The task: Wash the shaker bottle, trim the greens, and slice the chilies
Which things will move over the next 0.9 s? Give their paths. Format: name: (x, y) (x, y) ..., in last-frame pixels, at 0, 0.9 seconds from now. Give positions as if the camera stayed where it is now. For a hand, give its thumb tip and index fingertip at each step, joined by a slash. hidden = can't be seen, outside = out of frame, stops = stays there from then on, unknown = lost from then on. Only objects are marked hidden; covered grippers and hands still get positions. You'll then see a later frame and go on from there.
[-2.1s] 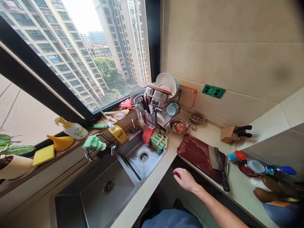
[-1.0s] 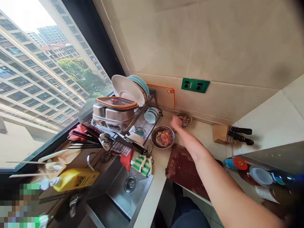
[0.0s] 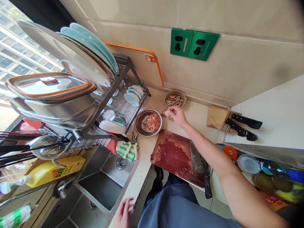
left hand: (131, 191)/(133, 193) (144, 178)/(143, 177)
right hand: (167, 110)/(166, 110) (166, 100)/(166, 102)

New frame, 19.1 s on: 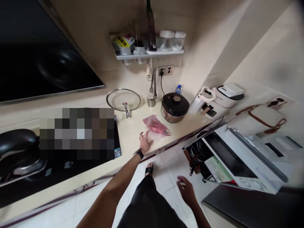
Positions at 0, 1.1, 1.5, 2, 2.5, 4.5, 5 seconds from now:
pink plastic zip bag: (156, 127) (160, 119) (160, 122) (158, 123) (157, 124) (156, 123) (153, 121)
bunch of red chilies: hidden (157, 126) (159, 131) (144, 140) (152, 146) (147, 155) (147, 151)
left hand: (151, 140)/(148, 132) (153, 127)/(155, 126) (150, 133)/(153, 126) (143, 135)/(146, 138) (152, 139)/(151, 142) (149, 149)/(148, 148) (150, 144)/(149, 144)

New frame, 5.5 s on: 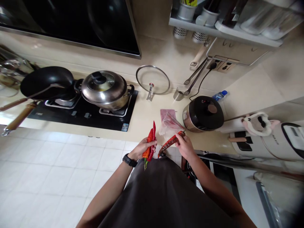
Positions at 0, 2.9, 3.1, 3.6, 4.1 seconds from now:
pink plastic zip bag: (170, 122) (181, 124) (182, 125) (176, 123) hidden
bunch of red chilies: (150, 144) (166, 125) (167, 126) (165, 127) (136, 138)
dark red chili: (170, 142) (167, 129) (168, 130) (168, 128) (141, 133)
left hand: (158, 142)/(156, 141) (170, 133)/(168, 127) (172, 134)/(169, 128) (172, 129)/(168, 125) (145, 136)/(142, 130)
right hand: (176, 133)/(178, 139) (173, 136)/(172, 130) (176, 139)/(181, 127) (177, 128)/(175, 122) unknown

